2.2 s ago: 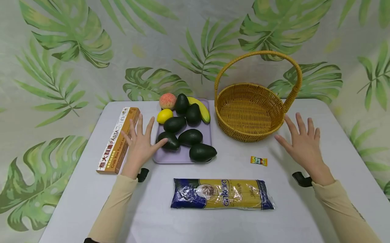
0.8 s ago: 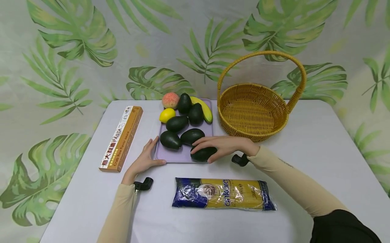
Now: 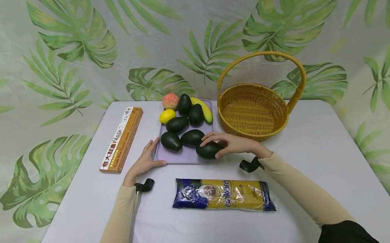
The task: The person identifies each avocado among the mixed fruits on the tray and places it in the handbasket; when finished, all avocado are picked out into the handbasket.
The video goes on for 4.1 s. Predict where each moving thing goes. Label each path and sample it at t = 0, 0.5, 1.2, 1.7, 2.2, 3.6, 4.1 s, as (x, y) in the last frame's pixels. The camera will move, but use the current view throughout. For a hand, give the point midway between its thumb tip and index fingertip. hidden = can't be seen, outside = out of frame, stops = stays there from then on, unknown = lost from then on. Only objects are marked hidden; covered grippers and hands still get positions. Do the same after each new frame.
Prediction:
dark green avocado: (210, 150) (234, 121) (243, 96) (239, 97) (234, 103) stops
right hand: (211, 151) (237, 120) (245, 91) (240, 92) (240, 98) (198, 132) (194, 137)

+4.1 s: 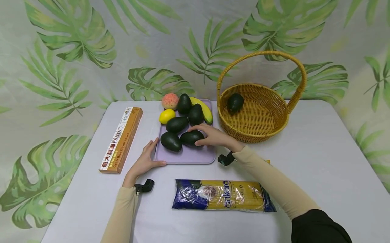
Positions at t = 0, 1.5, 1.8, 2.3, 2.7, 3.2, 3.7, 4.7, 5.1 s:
dark green avocado: (192, 138) (257, 97) (257, 97) (255, 102) stops
right hand: (194, 137) (261, 93) (261, 93) (259, 98) (262, 99) (258, 103) (217, 126) (174, 141) (168, 145)

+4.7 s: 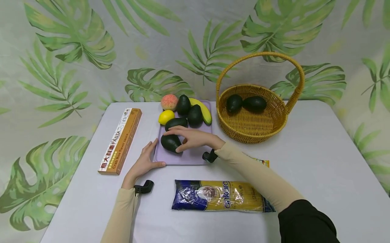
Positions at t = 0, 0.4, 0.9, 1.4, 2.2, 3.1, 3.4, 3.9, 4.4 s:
dark green avocado: (171, 142) (170, 143) (179, 141) (218, 119) (265, 111) (268, 119) stops
right hand: (173, 142) (168, 146) (179, 142) (220, 118) (264, 110) (264, 111) (258, 108) (226, 110) (198, 115)

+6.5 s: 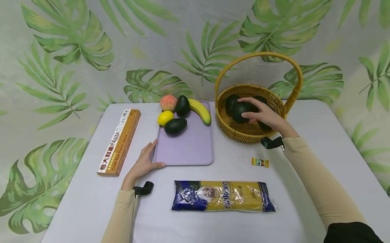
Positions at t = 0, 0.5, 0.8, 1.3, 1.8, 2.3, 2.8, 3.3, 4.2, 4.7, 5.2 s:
dark green avocado: (243, 112) (234, 117) (230, 119) stops
dark green avocado: (175, 126) (175, 126) (175, 126) (175, 126) (175, 126) (175, 126) (174, 127) (178, 125) (254, 112) (248, 109) (246, 114)
right hand: (241, 107) (235, 113) (232, 117) (239, 111) (210, 119) (184, 122) (175, 123) (178, 123) (252, 108) (248, 103) (250, 107)

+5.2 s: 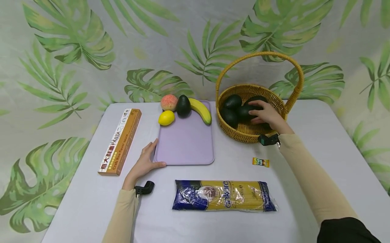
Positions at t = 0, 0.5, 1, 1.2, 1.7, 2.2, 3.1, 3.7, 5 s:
dark green avocado: (183, 106) (183, 106) (183, 106) (183, 106) (183, 106) (182, 107) (184, 110) (183, 112) (262, 120)
right hand: (251, 107) (247, 108) (205, 113) (195, 111) (188, 104) (181, 106) (188, 108) (188, 108) (267, 115)

